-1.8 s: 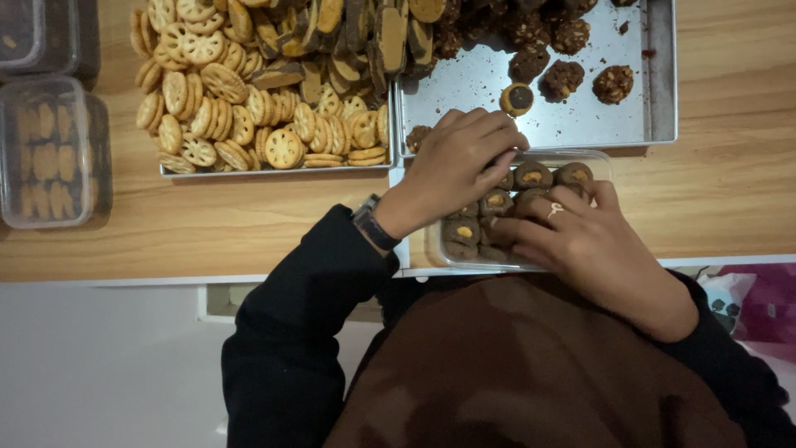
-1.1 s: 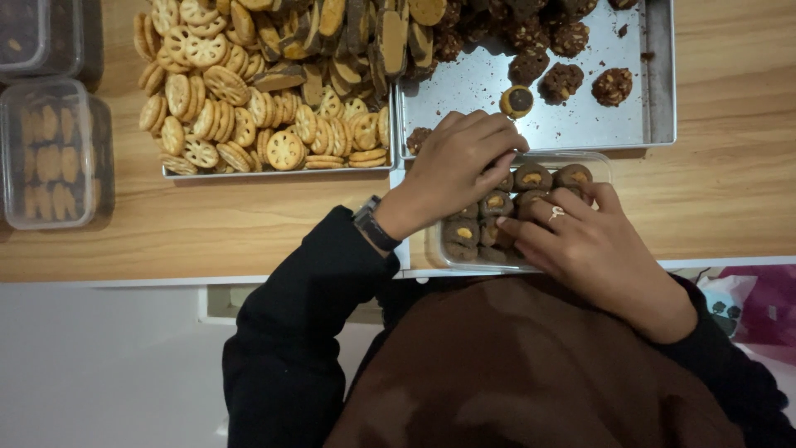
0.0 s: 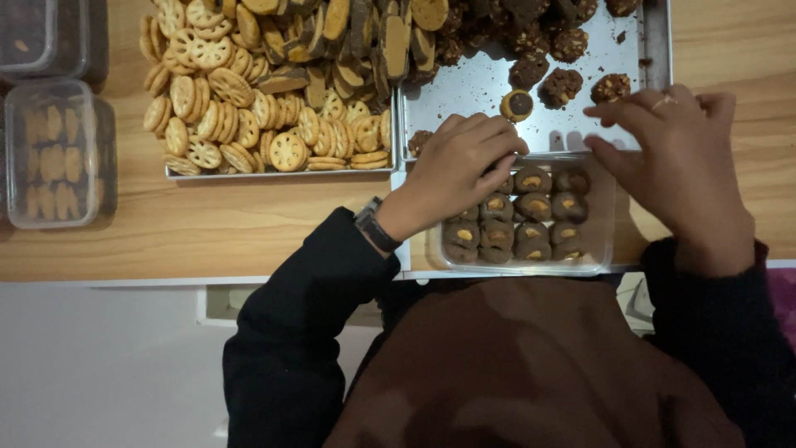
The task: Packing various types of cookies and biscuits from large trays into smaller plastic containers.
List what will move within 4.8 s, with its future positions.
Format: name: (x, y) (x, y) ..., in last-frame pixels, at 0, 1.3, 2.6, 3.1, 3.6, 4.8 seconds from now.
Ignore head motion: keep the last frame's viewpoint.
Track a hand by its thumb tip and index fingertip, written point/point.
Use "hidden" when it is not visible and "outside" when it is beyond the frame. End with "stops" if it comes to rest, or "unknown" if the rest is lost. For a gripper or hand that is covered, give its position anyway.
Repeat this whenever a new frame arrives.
chocolate cookie with almond: hidden (574, 14) (536, 234) stops
left hand: (509, 154)/(520, 154) (508, 156)/(520, 156) (509, 158)/(520, 156) (531, 198)/(538, 185) (519, 208)/(546, 187) (526, 212)/(544, 191)
right hand: (590, 141)/(593, 115) (596, 10)/(603, 11) (554, 262)/(554, 234) (547, 255)/(557, 236) (536, 258)/(547, 230) (548, 249)/(557, 230)

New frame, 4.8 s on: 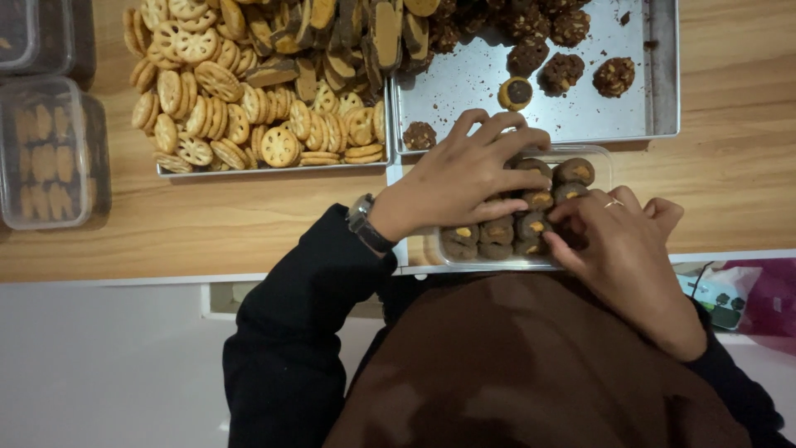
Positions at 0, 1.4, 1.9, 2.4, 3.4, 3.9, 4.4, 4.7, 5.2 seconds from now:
chocolate cookie with almond: hidden hidden hidden outside (572, 210) (574, 211) (569, 218) stops
left hand: (524, 203)/(542, 181) (536, 252)/(560, 241) (539, 243)/(561, 228) (534, 241)/(556, 226) (531, 238)/(557, 223) (532, 238)/(553, 225) (532, 239)/(555, 216) (534, 241)/(552, 217) (537, 208)/(556, 192)
right hand: (547, 241)/(556, 221) (596, 139)/(600, 133) unknown

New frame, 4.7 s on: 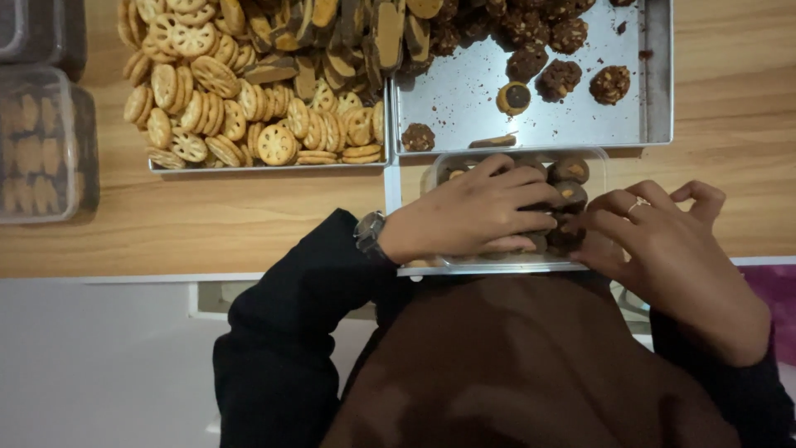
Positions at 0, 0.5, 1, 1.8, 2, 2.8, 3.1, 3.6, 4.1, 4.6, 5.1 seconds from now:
chocolate cookie with almond: hidden hidden hidden hidden hidden hidden (537, 31) (453, 176) (447, 180) stops
left hand: (534, 245)/(552, 221) (539, 212)/(557, 197) (510, 150)/(522, 146) (537, 236)/(552, 215) (537, 262)/(562, 239) (538, 261)/(564, 236) (479, 147)/(501, 141) (435, 150)/(446, 140) (443, 179)/(448, 159) (455, 202)/(455, 172) (459, 189)/(464, 168)
right hand: (580, 252)/(581, 233) (579, 247)/(580, 228) (570, 253)/(570, 220) (628, 103)/(639, 88) (589, 49)/(597, 25) outside (537, 45)/(546, 26) (466, 182)/(462, 161) (462, 187)/(461, 165) (492, 143)/(486, 131) (517, 17)/outside

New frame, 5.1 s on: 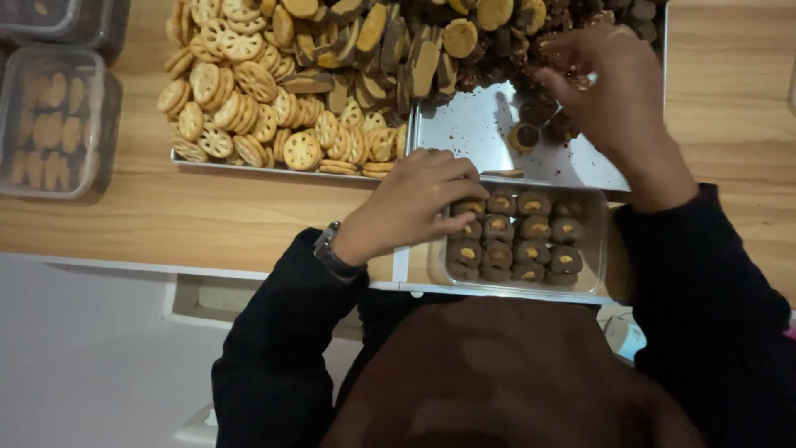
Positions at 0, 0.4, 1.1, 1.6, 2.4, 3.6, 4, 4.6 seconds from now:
chocolate cookie with almond: hidden hidden (516, 64) (516, 189) (499, 211) hidden hidden hidden
left hand: (473, 216)/(480, 197) (474, 212)/(483, 200) (476, 224)/(483, 202) (472, 222)/(484, 197) (472, 228)/(487, 196) (506, 249)/(534, 224) (490, 236)/(526, 224) (479, 225)/(523, 226)
right hand: (540, 71)/(550, 51) (489, 53)/(534, 53) (522, 69)/(536, 84) (531, 196)/(527, 195) (515, 230)/(513, 198) (624, 33)/(636, 28) unknown

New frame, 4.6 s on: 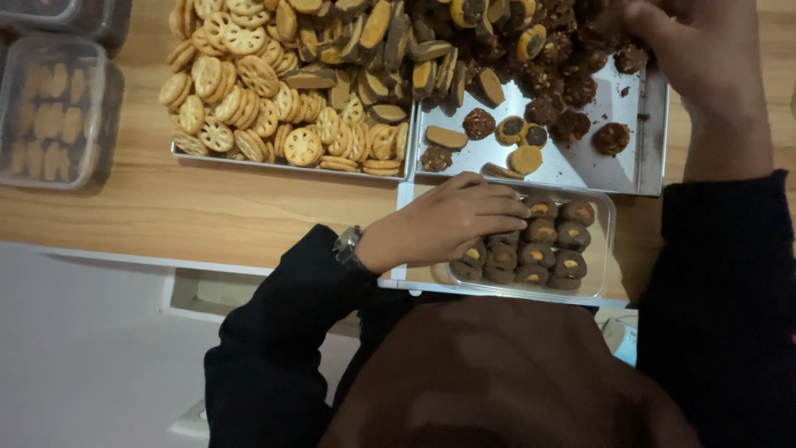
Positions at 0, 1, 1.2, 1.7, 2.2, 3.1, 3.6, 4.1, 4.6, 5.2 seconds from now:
chocolate cookie with almond: (609, 19) (538, 207) stops
chocolate cookie with almond: hidden hidden hidden hidden hidden hidden hidden (625, 34) (498, 214) (465, 233)
left hand: (479, 224)/(524, 226) (495, 223)/(517, 213) (497, 224)/(515, 212) (499, 234)/(520, 218) (506, 222)/(513, 211) (510, 219)/(520, 204) (470, 167)/(494, 164) (477, 174)/(493, 174) (470, 169)/(486, 165) (468, 167)/(482, 165)
right hand: (625, 3)/outside (544, 225)/(541, 197) (544, 233)/(542, 196) (540, 234)/(542, 200) (542, 234)/(545, 209) (614, 55)/(631, 41) unknown

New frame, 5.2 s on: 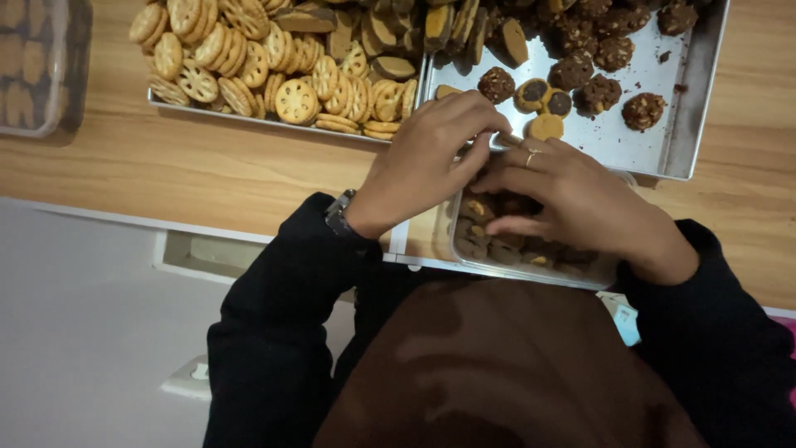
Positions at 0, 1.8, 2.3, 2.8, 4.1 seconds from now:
chocolate cookie with almond: hidden hidden hidden (676, 28) (515, 216)
left hand: (490, 134)/(505, 132) (503, 231)/(494, 209) (501, 229)/(496, 212) (504, 233)/(501, 208) (494, 226)/(491, 204)

